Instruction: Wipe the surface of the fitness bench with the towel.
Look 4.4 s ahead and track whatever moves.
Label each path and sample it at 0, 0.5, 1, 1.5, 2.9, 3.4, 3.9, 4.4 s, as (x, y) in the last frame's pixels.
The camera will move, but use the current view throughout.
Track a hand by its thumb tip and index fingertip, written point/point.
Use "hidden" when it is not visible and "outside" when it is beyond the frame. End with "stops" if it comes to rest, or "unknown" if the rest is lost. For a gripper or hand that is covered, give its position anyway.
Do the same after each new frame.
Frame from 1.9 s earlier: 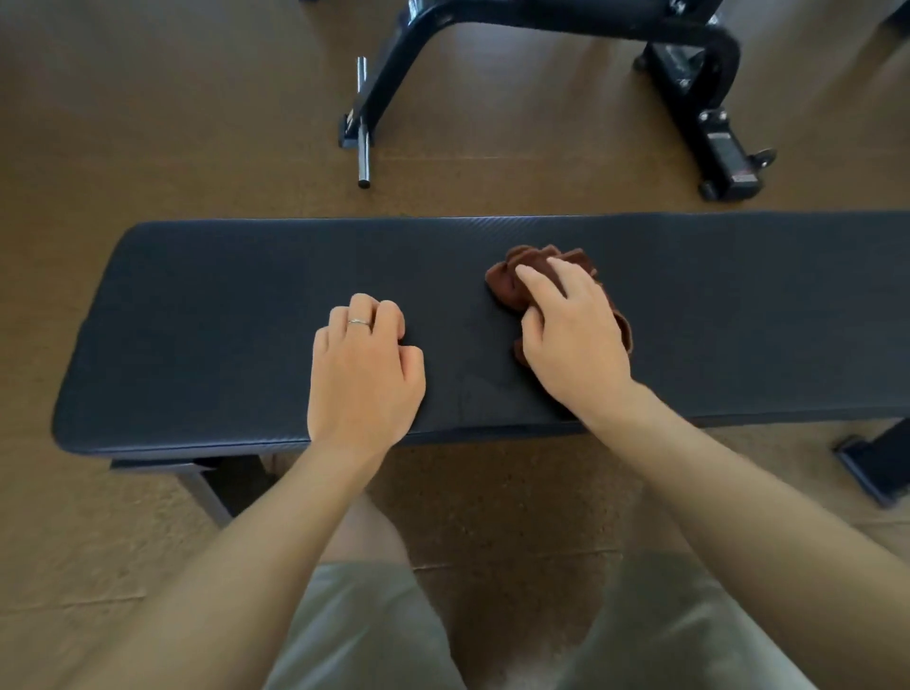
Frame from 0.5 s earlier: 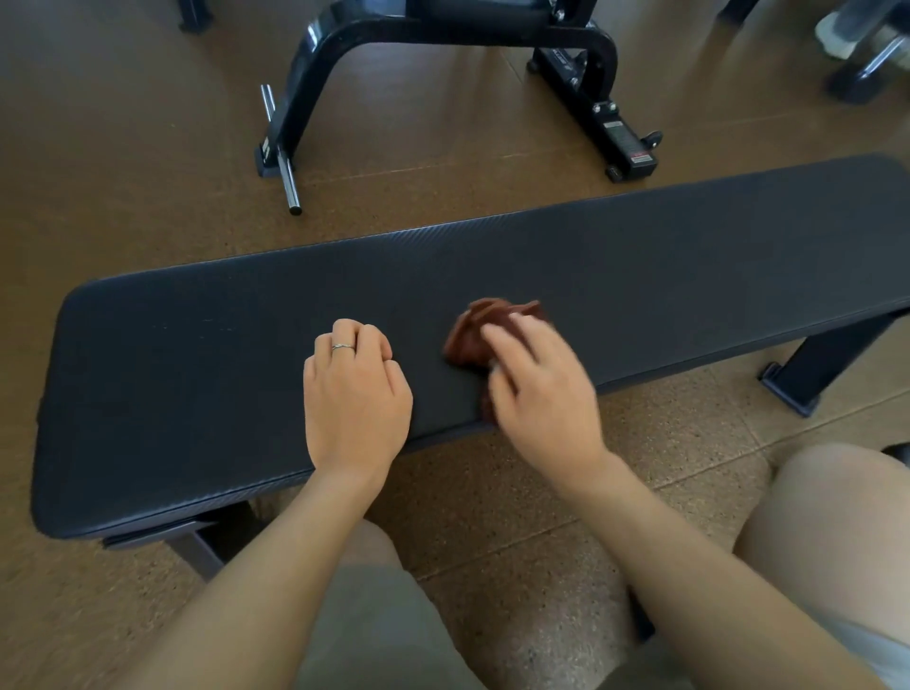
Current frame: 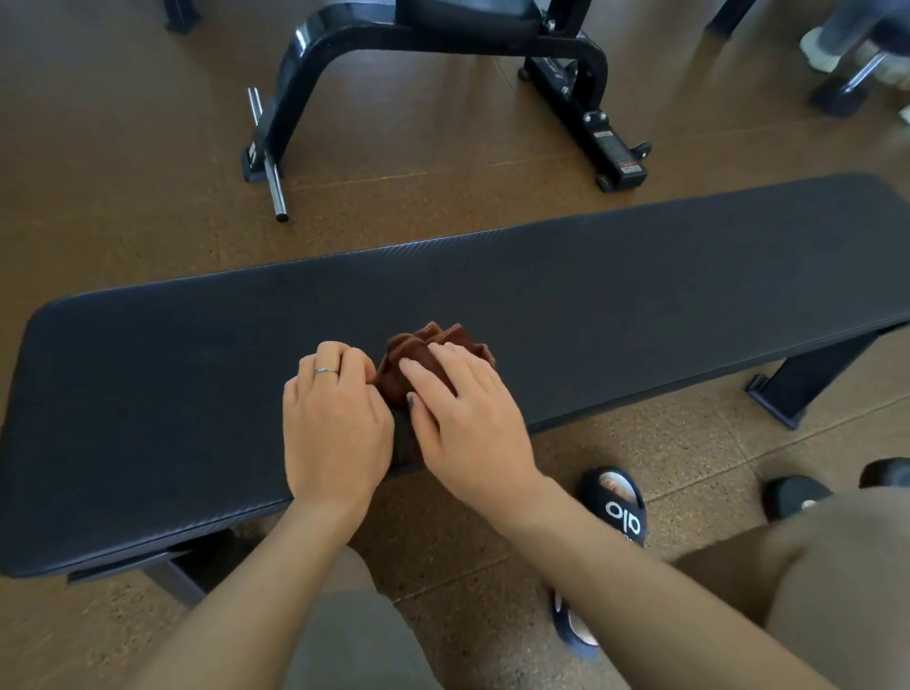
brown towel: (438, 367) (468, 366) (327, 275) (542, 223) (507, 279) (518, 334) (389, 385) (418, 387)
left hand: (354, 385)/(366, 384) (357, 390)/(369, 387) (358, 380)/(369, 383) (359, 382)/(371, 387) (362, 381)/(369, 386) (350, 388)/(362, 391) (274, 400)/(276, 399) (273, 406)/(278, 401)
right hand: (415, 392)/(410, 362) (454, 393)/(446, 359) (310, 283)/(301, 265) (544, 215)/(539, 203) (499, 273)/(492, 252) (523, 345)/(511, 310) (360, 408)/(343, 369) (392, 416)/(380, 381)

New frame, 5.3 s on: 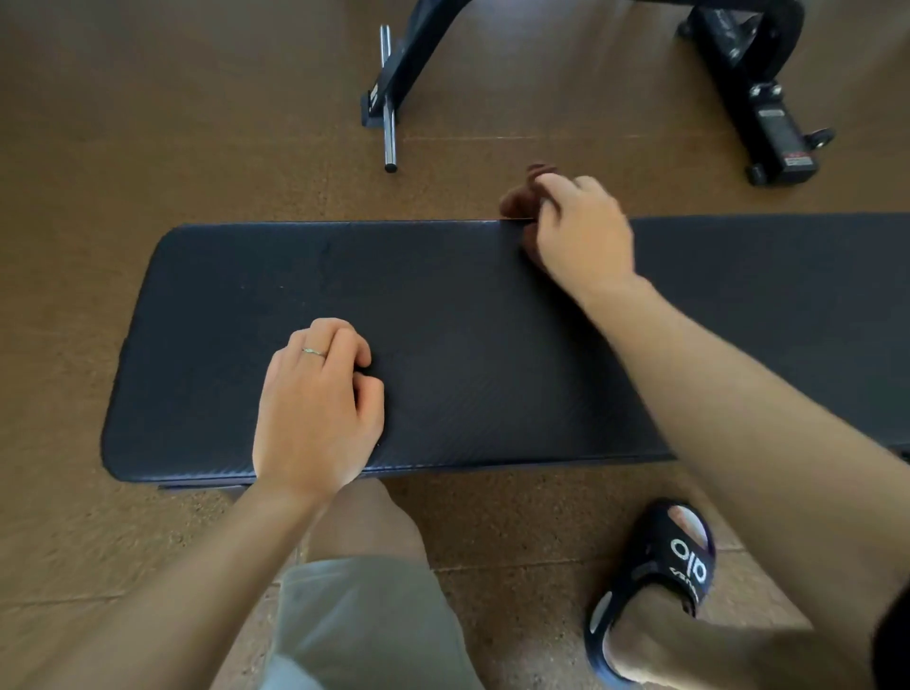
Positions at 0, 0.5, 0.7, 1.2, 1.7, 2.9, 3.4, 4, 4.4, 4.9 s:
brown towel: (535, 211) (456, 272) (568, 260) (465, 390) (446, 358) (390, 351) (253, 346) (246, 378) (153, 302) (359, 236)
left hand: (350, 377)/(356, 373) (355, 377)/(359, 376) (353, 377)/(359, 376) (362, 374)/(365, 374) (357, 378)/(359, 381) (181, 407)/(121, 380) (119, 403)/(103, 384) (99, 413)/(108, 385) stops
right hand: (549, 200)/(541, 181) (429, 296)/(416, 271) (574, 270)/(562, 238) (433, 419)/(427, 369) (412, 387)/(402, 340) (381, 378)/(352, 348) (220, 361)/(203, 339) (223, 394)/(198, 369) (103, 302)/(96, 292) (355, 221)/(353, 208)

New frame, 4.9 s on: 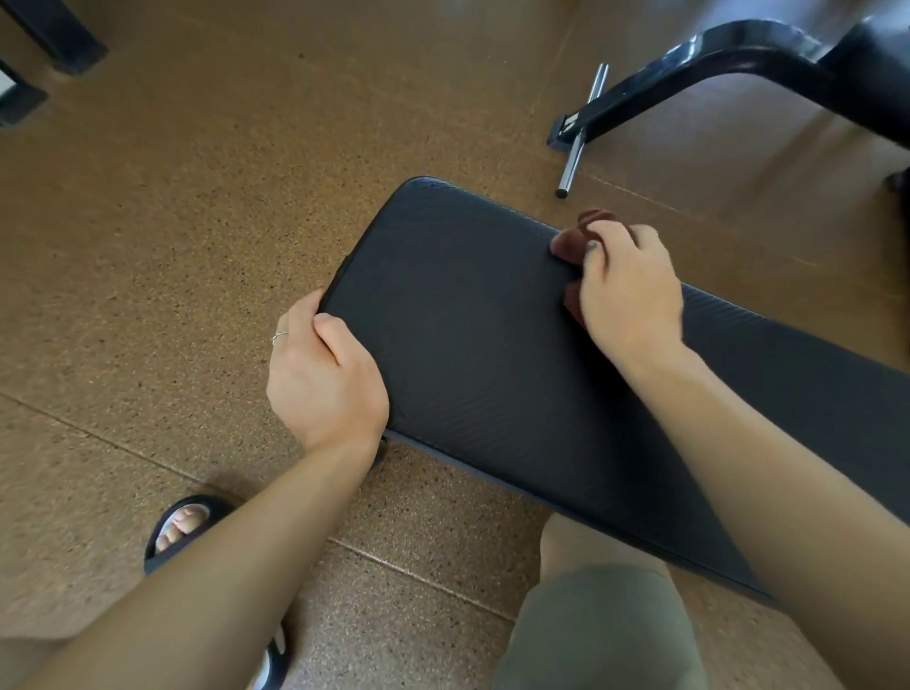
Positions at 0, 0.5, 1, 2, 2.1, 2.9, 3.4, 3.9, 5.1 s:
brown towel: (586, 256) (413, 191) (497, 223) (522, 216) (463, 195) (348, 301) (424, 389) (493, 432) (357, 219)
left hand: (311, 322)/(315, 289) (310, 321)/(311, 286) (317, 320)/(315, 290) (320, 323)/(318, 289) (321, 324)/(319, 293) (254, 294)/(326, 304) (271, 298)/(338, 306) (284, 294)/(341, 296) (286, 315)/(320, 293)
right hand: (597, 241)/(590, 227) (429, 182)/(418, 166) (495, 181)/(494, 179) (528, 194)/(522, 183) (473, 178)/(466, 171) (336, 344)/(320, 324) (410, 451)/(374, 430) (507, 496)/(462, 470) (350, 196)/(347, 203)

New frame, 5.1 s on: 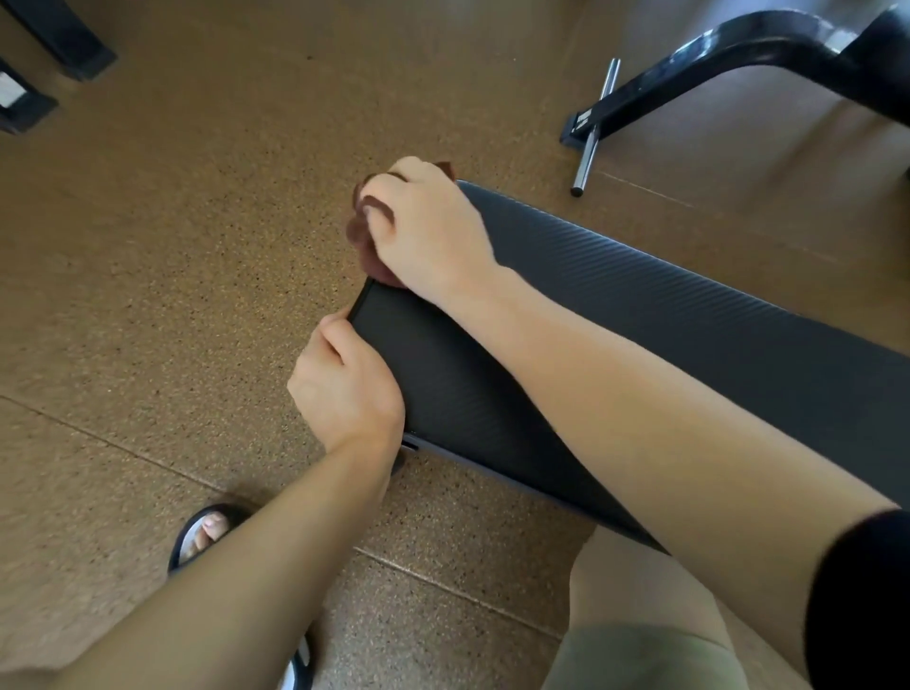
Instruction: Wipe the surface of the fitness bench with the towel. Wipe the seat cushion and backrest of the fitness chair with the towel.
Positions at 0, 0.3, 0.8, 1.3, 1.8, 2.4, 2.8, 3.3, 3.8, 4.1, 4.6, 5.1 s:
brown towel: (387, 225) (601, 248) (454, 197) (617, 248) (427, 237) (366, 287) (403, 385) (394, 376) (533, 484) (352, 391) (440, 405) hidden
left hand: (318, 326)/(351, 301) (320, 327)/(355, 302) (319, 327)/(356, 304) (320, 332)/(353, 307) (319, 325)/(350, 301) (278, 327)/(346, 317) (272, 316)/(354, 324) (274, 310)/(356, 325) (261, 311)/(357, 330) (262, 301)/(353, 325) (333, 225)/(346, 246) unknown
right hand: (381, 201)/(376, 208) (607, 236)/(596, 223) (462, 175)/(456, 166) (633, 223)/(620, 220) (411, 271)/(390, 257) (364, 323)/(336, 309) (429, 460)/(396, 452) (397, 434)/(370, 424) (564, 537)/(535, 521) (362, 451)/(349, 454) (472, 422)/(392, 388) unknown

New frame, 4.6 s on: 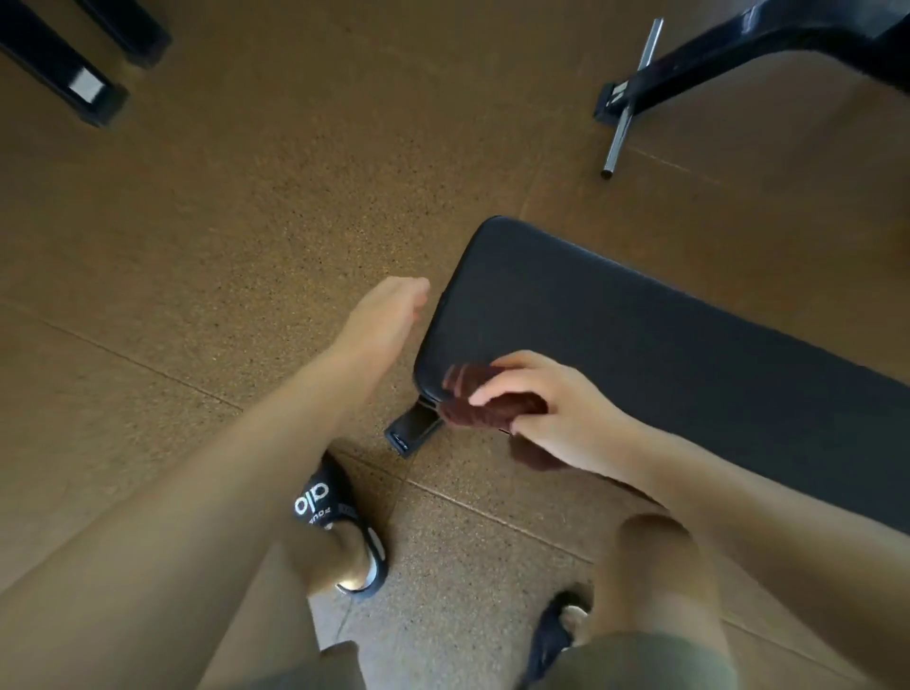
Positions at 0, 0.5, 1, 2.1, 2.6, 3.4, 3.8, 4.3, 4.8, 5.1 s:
brown towel: (500, 410) hidden hidden hidden hidden hidden outside outside outside outside

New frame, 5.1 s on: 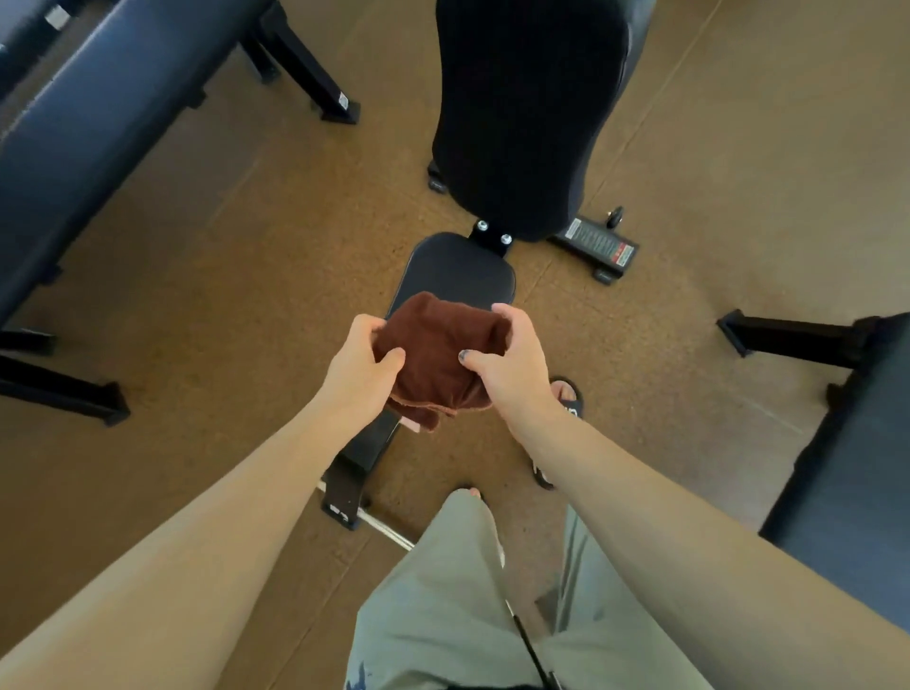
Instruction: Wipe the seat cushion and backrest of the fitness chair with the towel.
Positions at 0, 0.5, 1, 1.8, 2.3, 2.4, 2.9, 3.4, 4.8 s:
brown towel: (438, 359) (434, 336) (427, 350) (430, 304) (417, 346) (419, 324) (431, 331) (423, 280) (457, 278)
left hand: (398, 343)/(390, 325) (474, 329)/(465, 301) (453, 355)/(444, 327) (452, 290)/(445, 262) (436, 332)/(431, 304) (437, 307)/(431, 278) (453, 317)/(452, 289) (426, 265)/(416, 242) (479, 270)/(473, 241)
right hand: (463, 350)/(493, 305) (497, 299)/(519, 289) (489, 303)/(519, 292) (484, 300)/(517, 291) (486, 303)/(513, 305) (485, 301)/(513, 305) (492, 306)/(515, 306) (493, 305)/(516, 305) (516, 283)/(500, 292)

